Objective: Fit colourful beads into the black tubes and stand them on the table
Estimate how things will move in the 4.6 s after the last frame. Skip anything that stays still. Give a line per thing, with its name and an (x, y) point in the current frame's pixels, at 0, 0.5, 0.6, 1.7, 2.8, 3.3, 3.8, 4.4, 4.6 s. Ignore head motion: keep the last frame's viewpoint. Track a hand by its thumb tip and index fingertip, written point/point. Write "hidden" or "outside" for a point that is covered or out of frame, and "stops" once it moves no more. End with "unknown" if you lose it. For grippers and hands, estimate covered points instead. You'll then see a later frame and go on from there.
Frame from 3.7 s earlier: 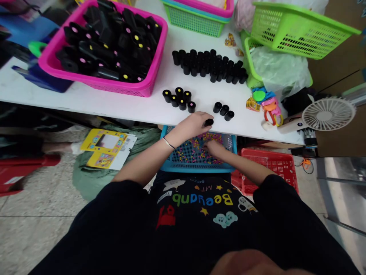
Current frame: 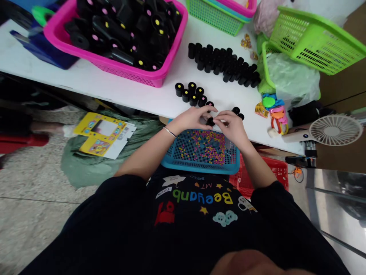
black tube: (210, 121) (210, 121) (209, 122) (210, 109) stops
black tube: (236, 111) (236, 111) (236, 111) (234, 113) (221, 125) (220, 122) (212, 116) (200, 106) (200, 106)
black tube: (240, 117) (240, 117) (240, 117) (240, 117) (240, 117) (240, 117) (240, 117) (236, 116) (231, 122)
left hand: (210, 129)/(216, 113) (210, 128)/(216, 111) (211, 128)/(215, 110) (232, 124)/(238, 111) (219, 131)/(223, 117) (218, 129)/(223, 119) (209, 117)/(212, 106) (227, 119)/(235, 102) (222, 125)/(228, 105)
right hand: (213, 120)/(211, 121) (209, 118)/(208, 116) (209, 117)/(209, 116) (206, 146)/(204, 147) (222, 122)/(221, 119) (222, 121)/(221, 117) unknown

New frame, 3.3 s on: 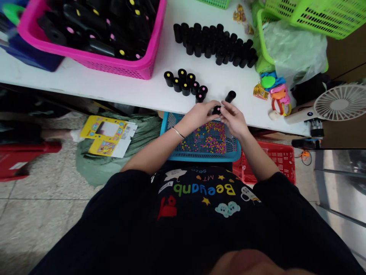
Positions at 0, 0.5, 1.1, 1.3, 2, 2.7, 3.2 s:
black tube: (217, 110) (207, 104) (193, 95) stops
black tube: (230, 96) (230, 96) (231, 100) (225, 106) (219, 106) stops
left hand: (216, 118)/(219, 106) (205, 106)/(207, 93) (225, 106)/(230, 86) (219, 112)/(224, 91) (218, 114)/(224, 92) stops

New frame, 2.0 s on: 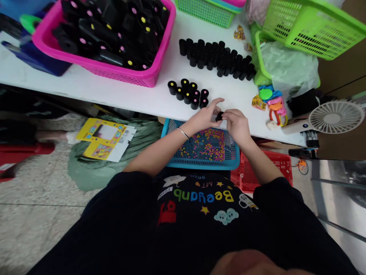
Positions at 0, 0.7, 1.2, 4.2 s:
left hand: (218, 122)/(224, 101) (218, 122)/(224, 103) (218, 123)/(224, 103) outside
right hand: (227, 117)/(219, 119) (229, 109)/(227, 108) (221, 114)/(219, 112) outside

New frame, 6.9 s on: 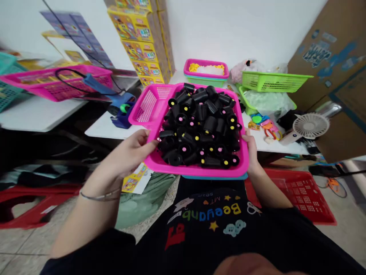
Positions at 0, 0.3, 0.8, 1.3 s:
pink basket of black tubes: (197, 130) (243, 163) (294, 199) (364, 235)
left hand: (166, 145)/(163, 142) (204, 174)/(202, 169) (258, 201)/(254, 176) (311, 223)/(300, 199)
right hand: (240, 133)/(236, 130) (290, 176)/(285, 170) (358, 247)/(356, 236) outside

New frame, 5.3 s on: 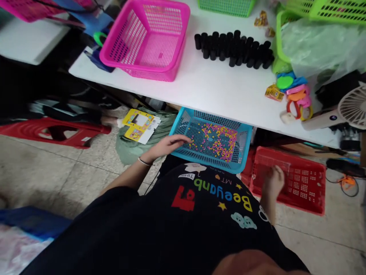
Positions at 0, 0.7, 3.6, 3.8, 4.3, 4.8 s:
bunch of black tubes: (224, 47) (224, 47) (228, 66) (222, 63) (219, 77) (226, 92)
left hand: (186, 145)/(190, 143) (198, 68)/(197, 58) unknown
right hand: (264, 157)/(262, 152) (254, 88)/(259, 78) (213, 11)/(219, 34) (204, 23)/(210, 46) (205, 54)/(205, 68) (216, 63)/(217, 72)

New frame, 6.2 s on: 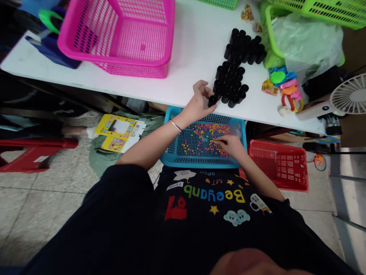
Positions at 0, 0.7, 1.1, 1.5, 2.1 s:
black tube: (213, 100) (195, 98) (196, 99) (196, 96) (194, 82)
left hand: (216, 104)/(212, 81) (196, 100)/(198, 87) (196, 104)/(197, 80) (196, 102)/(197, 90) (221, 100)/(220, 87)
right hand: (215, 142)/(212, 144) (194, 94)/(193, 91) (192, 93)/(192, 92) (194, 124)/(194, 121) unknown

